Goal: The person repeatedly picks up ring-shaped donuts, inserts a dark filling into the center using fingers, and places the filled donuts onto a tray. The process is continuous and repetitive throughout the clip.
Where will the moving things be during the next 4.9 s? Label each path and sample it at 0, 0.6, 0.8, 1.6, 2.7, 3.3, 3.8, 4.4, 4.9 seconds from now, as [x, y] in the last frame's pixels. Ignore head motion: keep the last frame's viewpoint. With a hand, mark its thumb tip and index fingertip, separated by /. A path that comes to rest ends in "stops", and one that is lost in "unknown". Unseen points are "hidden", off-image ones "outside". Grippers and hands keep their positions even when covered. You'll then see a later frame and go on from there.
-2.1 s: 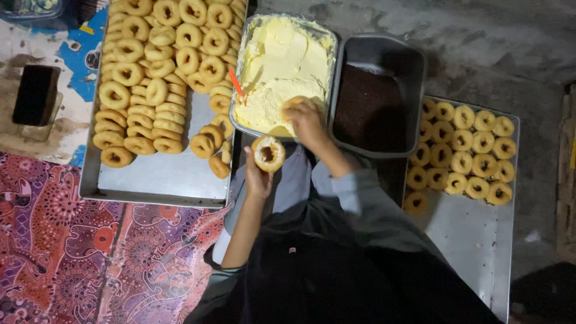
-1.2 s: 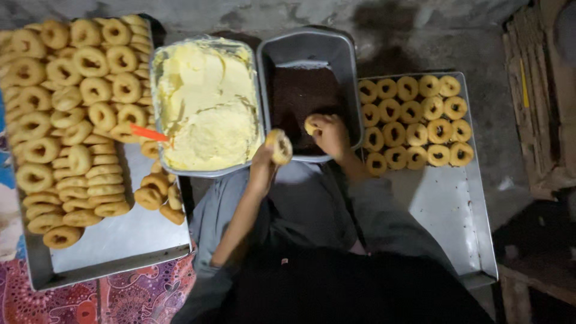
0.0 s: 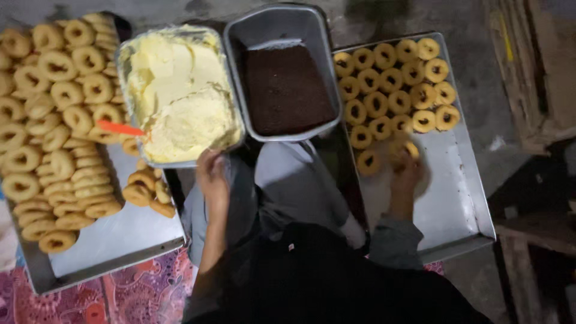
ring donut: [404, 151] [389, 157] [384, 159] stops
ring donut: hidden hidden [164, 201] [165, 146] [164, 161] [303, 102] [295, 96] [416, 154] [408, 155]
ring donut: hidden hidden [172, 217] [165, 180] [164, 175] [271, 93] [293, 106] hidden hidden
ring donut: hidden hidden hidden hidden hidden [135, 189] [135, 189] [135, 189] [121, 192]
left hand: [219, 159]/[215, 152] [165, 193]/[147, 195] [153, 215]/[154, 202] [142, 184]/[153, 169] [146, 174]/[155, 157] [270, 97]/[265, 99] [282, 102]/[290, 96] [173, 180]/[162, 180] [151, 179]/[121, 183]
right hand: [405, 151]/[406, 147] [370, 142]/[383, 142] [270, 168]/[267, 158] [156, 163]/[144, 155] [169, 168]/[155, 161] [307, 103]/[305, 96] [301, 99]/[307, 81] [407, 150]/[411, 145] [382, 131]/[400, 133]

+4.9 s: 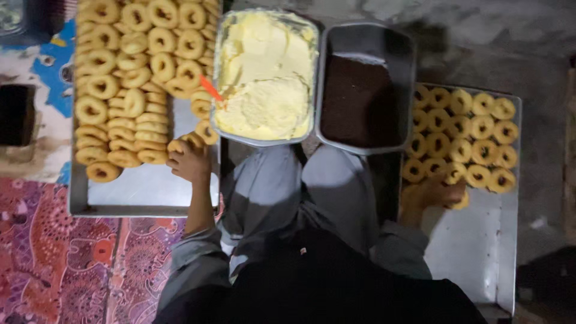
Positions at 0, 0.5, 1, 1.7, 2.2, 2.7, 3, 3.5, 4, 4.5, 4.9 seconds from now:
ring donut: [192, 144] [262, 144] [249, 139] [233, 123] [224, 132] [263, 120] [356, 112] [373, 111] [422, 140] [477, 209] [473, 194]
ring donut: [179, 149] [250, 175] [240, 158] [222, 149] [221, 148] [239, 138] [321, 126] [361, 106] hidden hidden hidden
left hand: [205, 146]/[179, 141] [233, 162]/[239, 157] [220, 150]/[241, 144] [203, 146]/[220, 134] [203, 141]/[220, 128] [225, 138]/[237, 126] [310, 124]/[316, 118] [347, 106]/[354, 105] [358, 114]/[348, 99] [203, 155]/[196, 153] [196, 122]/[182, 121]
right hand: [444, 167]/[462, 174] [257, 148]/[257, 135] [253, 143]/[243, 134] [235, 138]/[227, 128] [236, 135]/[228, 126] [262, 142]/[255, 129] [349, 119]/[351, 110] [383, 117]/[383, 107] [441, 144]/[437, 137] [492, 200]/[496, 206] [491, 174]/[504, 183]

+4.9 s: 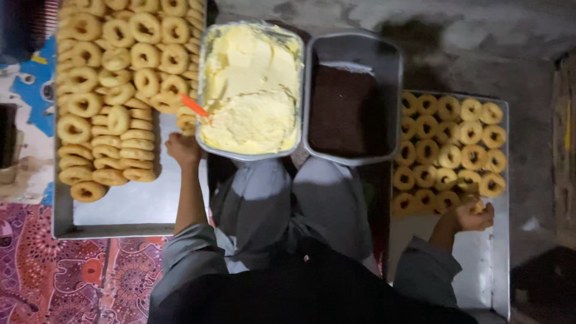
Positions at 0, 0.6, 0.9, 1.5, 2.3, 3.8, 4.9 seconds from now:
ring donut: hidden [197, 170] [243, 180] [241, 122] [228, 147] [366, 136] [502, 242]
ring donut: hidden [207, 173] [233, 192] [212, 176] [215, 168] [345, 137] hidden
left hand: [194, 134]/[180, 133] [199, 169]/[183, 173] [218, 184]/[229, 177] [191, 174]/[206, 168] [191, 166]/[210, 156] [341, 138]/[341, 131] [244, 156]/[232, 146]
right hand: [491, 189]/[504, 198] [330, 180]/[329, 172] [242, 201]/[240, 192] [236, 138]/[230, 127] [226, 160]/[218, 151] [376, 137]/[375, 129] [516, 238]/[513, 231]

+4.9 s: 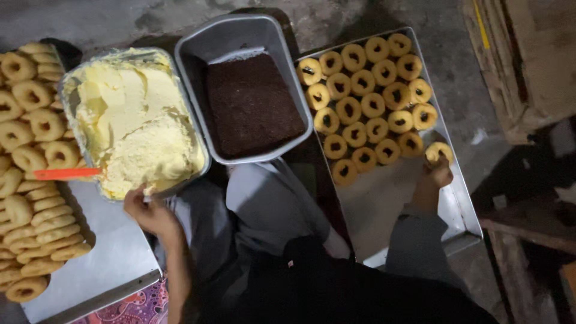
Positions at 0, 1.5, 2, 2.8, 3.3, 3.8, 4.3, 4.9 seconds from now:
ring donut: [439, 154] [420, 137] stops
ring donut: hidden [141, 199] [131, 151] [142, 181] [267, 112] [253, 112] [347, 151] [352, 184]
ring donut: hidden [156, 226] [132, 210] [131, 207] [228, 127] [249, 127] hidden hidden
left hand: [156, 192]/[138, 188] [132, 229]/[139, 222] [114, 220]/[121, 204] [117, 218]/[122, 203] [227, 133]/[219, 126] [243, 120]/[251, 113] [190, 157]/[180, 148] [77, 217]/[29, 228]
right hand: [445, 148]/[441, 141] [141, 214]/[129, 204] [133, 181]/[114, 174] [148, 204]/[123, 198] [270, 116]/[271, 106] [258, 124]/[257, 109] [351, 156]/[349, 150] [362, 176]/[368, 177]

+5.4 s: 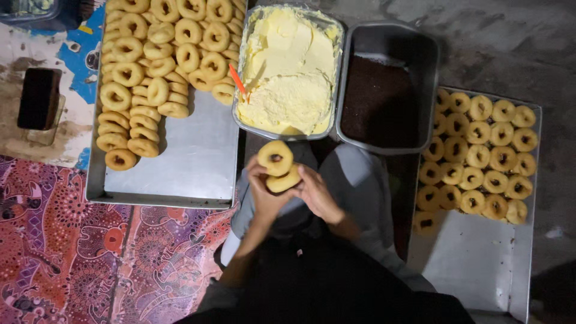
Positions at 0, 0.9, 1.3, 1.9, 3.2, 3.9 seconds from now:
ring donut: [284, 179] [297, 108] [273, 96] [258, 122] [415, 106] [490, 215]
ring donut: [275, 157] [276, 154] [264, 156] [254, 140] [375, 115] hidden
left hand: [299, 191]/[266, 171] [258, 149]/[273, 145] [241, 154]/[259, 146] [236, 138]/[253, 127] [371, 113]/[379, 112] [356, 121]/[355, 109]
right hand: [306, 168]/[292, 165] [311, 120]/[314, 108] [274, 104]/[274, 90] [264, 135]/[258, 121] [412, 121]/[418, 111] [481, 216]/[486, 212]

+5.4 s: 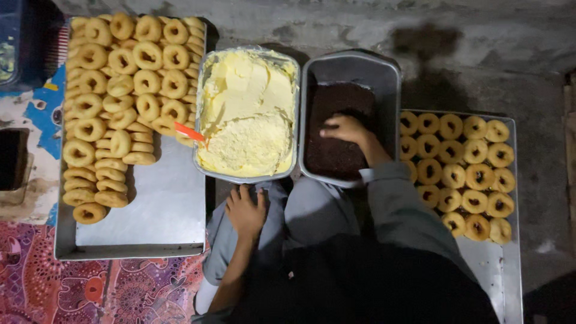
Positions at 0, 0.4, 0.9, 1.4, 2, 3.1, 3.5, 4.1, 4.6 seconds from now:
pair of ring donuts: hidden hidden hidden hidden hidden hidden hidden [162, 187] [247, 226]
left hand: [261, 191]/[246, 187] [251, 192]/[240, 189] [95, 212]/[63, 230] [137, 190]/[106, 187] [94, 137]/[65, 132] [132, 157]/[109, 148] [156, 194]/[150, 188] [185, 194]/[160, 183] [242, 228]/[241, 220]
right hand: [324, 136]/[328, 126] [339, 130]/[341, 124] [353, 151]/[359, 137] [352, 154]/[354, 148] [351, 155]/[354, 150] [349, 155]/[352, 153] [348, 153]/[350, 149] [338, 164]/[341, 155] [265, 213]/[258, 204]

